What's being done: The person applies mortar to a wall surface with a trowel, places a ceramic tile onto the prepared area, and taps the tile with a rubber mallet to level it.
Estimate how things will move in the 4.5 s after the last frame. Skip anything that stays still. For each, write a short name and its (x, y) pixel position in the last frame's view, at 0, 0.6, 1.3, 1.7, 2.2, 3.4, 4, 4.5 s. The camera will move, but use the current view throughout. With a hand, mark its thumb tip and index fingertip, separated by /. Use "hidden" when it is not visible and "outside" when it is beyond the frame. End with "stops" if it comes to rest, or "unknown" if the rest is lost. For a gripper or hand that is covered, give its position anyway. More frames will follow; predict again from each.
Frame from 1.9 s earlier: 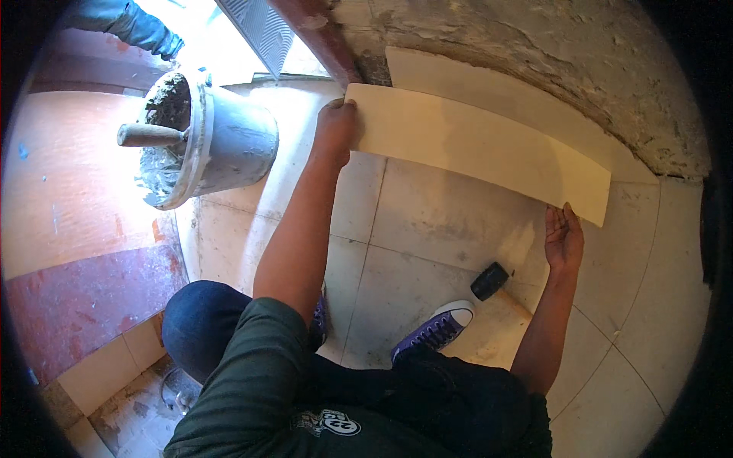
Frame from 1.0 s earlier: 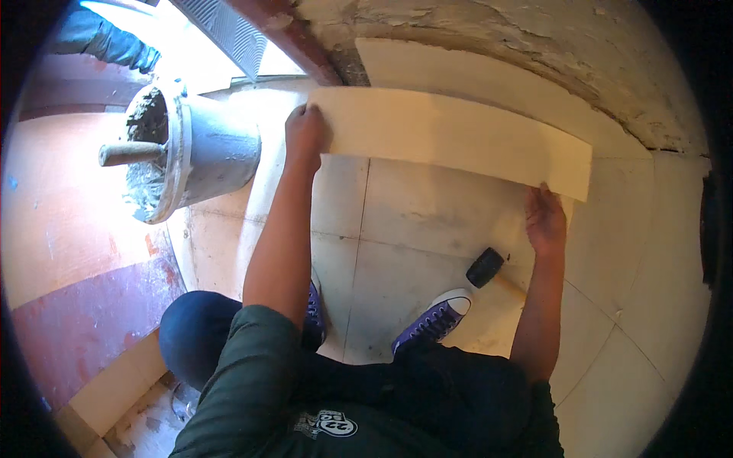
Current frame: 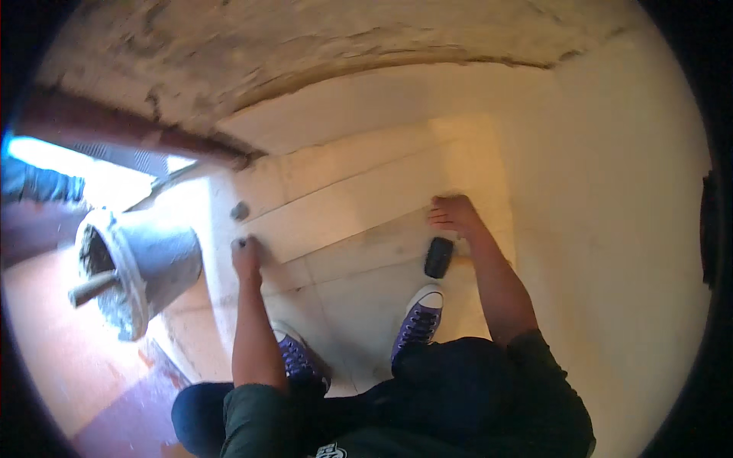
black rubber mallet with wooden handle: (444, 259) (460, 256) (422, 194) (389, 164) (384, 140) (424, 148) (454, 127) (460, 126)
left hand: (251, 236)/(249, 241) (249, 237)/(242, 245) (247, 144)/(238, 141) (253, 139)/(230, 153) (255, 138)/(229, 152) (248, 143)/(227, 151) (249, 148)/(231, 151) (249, 148)/(231, 145)
right hand: (434, 203)/(432, 205) (424, 271)/(450, 244) (431, 227)/(441, 221) (416, 171)/(431, 160) (411, 151)/(427, 140) (444, 155)/(457, 139) (475, 144)/(491, 131) (484, 146)/(499, 137)

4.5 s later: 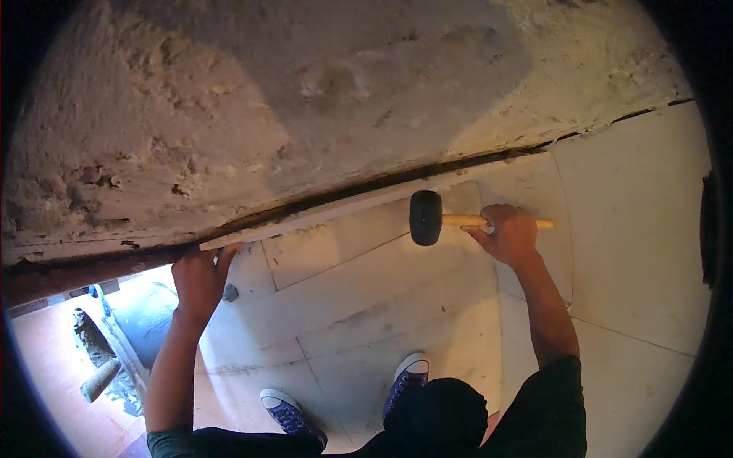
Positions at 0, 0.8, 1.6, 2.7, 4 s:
black rubber mallet with wooden handle: (449, 220) (479, 221) (490, 214) (450, 242) (327, 254)
right hand: (471, 230)/(487, 218) (494, 228)/(506, 219) (501, 226)/(514, 220) (471, 243)/(488, 232) (351, 261)/(364, 250)

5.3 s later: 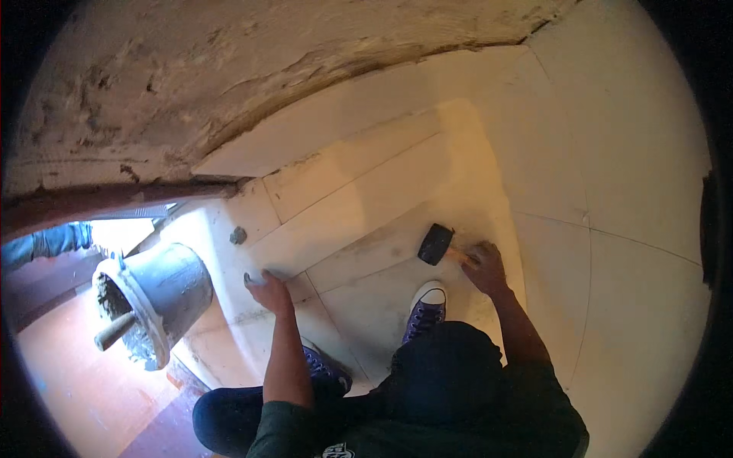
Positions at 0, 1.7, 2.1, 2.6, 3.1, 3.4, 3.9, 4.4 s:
long cream ceramic tile: (348, 214) (355, 160) (357, 147) stops
left hand: (260, 270)/(244, 274) (246, 241)/(242, 229) (228, 218)/(232, 209) stops
right hand: (467, 262)/(476, 253) (483, 135)/(480, 130) (491, 123)/(482, 122) (488, 123)/(481, 121) (488, 124)/(482, 123) (491, 120)/(484, 118) stops

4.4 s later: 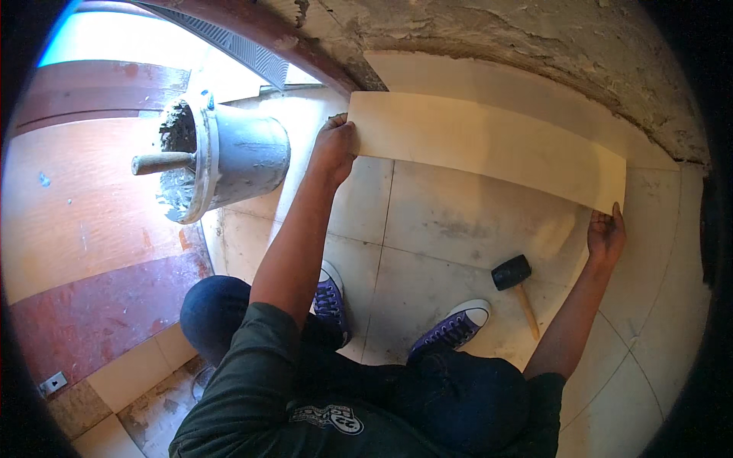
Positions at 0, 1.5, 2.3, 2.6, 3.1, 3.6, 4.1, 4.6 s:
long cream ceramic tile: (493, 142) (493, 143) (491, 136) (494, 131) (502, 132) (498, 135) (513, 135) (507, 125)
left hand: (352, 121)/(358, 115) (346, 121)/(354, 115) (358, 116)/(362, 114) (366, 117)/(369, 115) (367, 118)/(371, 118) (369, 121)/(375, 123) (366, 114)/(372, 117) (347, 104)/(354, 105)
right hand: (616, 205)/(612, 196) (615, 205)/(611, 196) (618, 202)/(613, 191) (624, 200)/(618, 188) (628, 205)/(623, 194) (623, 200)/(615, 193) (649, 213)/(643, 205) (657, 215)/(653, 211)

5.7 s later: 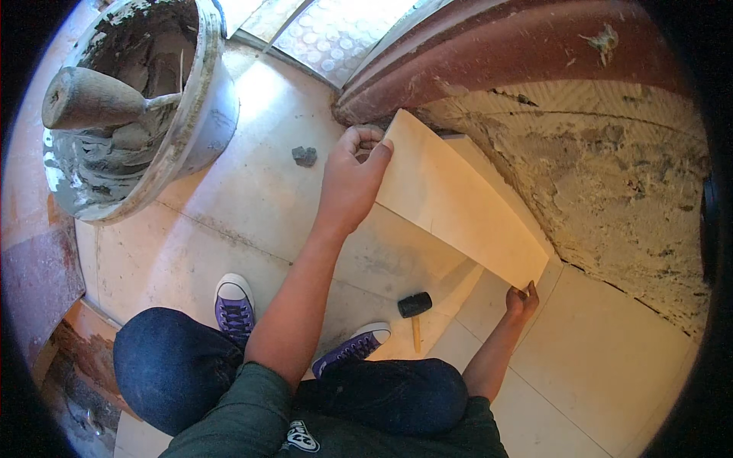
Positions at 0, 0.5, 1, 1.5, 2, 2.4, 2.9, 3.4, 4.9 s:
long cream ceramic tile: (463, 204) (463, 204) (462, 203) (457, 203) (426, 206) (425, 198) (419, 196) (418, 196) (402, 233)
left hand: (390, 143)/(383, 142) (388, 143)/(382, 143) (386, 142)/(380, 143) (380, 144)/(375, 144) (343, 160)/(342, 156) (342, 154)/(340, 147) (335, 151)/(334, 145) (335, 150)/(333, 144) (301, 172)/(295, 162)
right hand: (533, 282)/(529, 276) (532, 281)/(528, 274) (531, 282)/(527, 276) (531, 280)/(528, 276) (493, 270)/(488, 262) (491, 260)/(488, 251) (487, 257)/(486, 248) (486, 257)/(483, 249) (446, 283)/(442, 277)

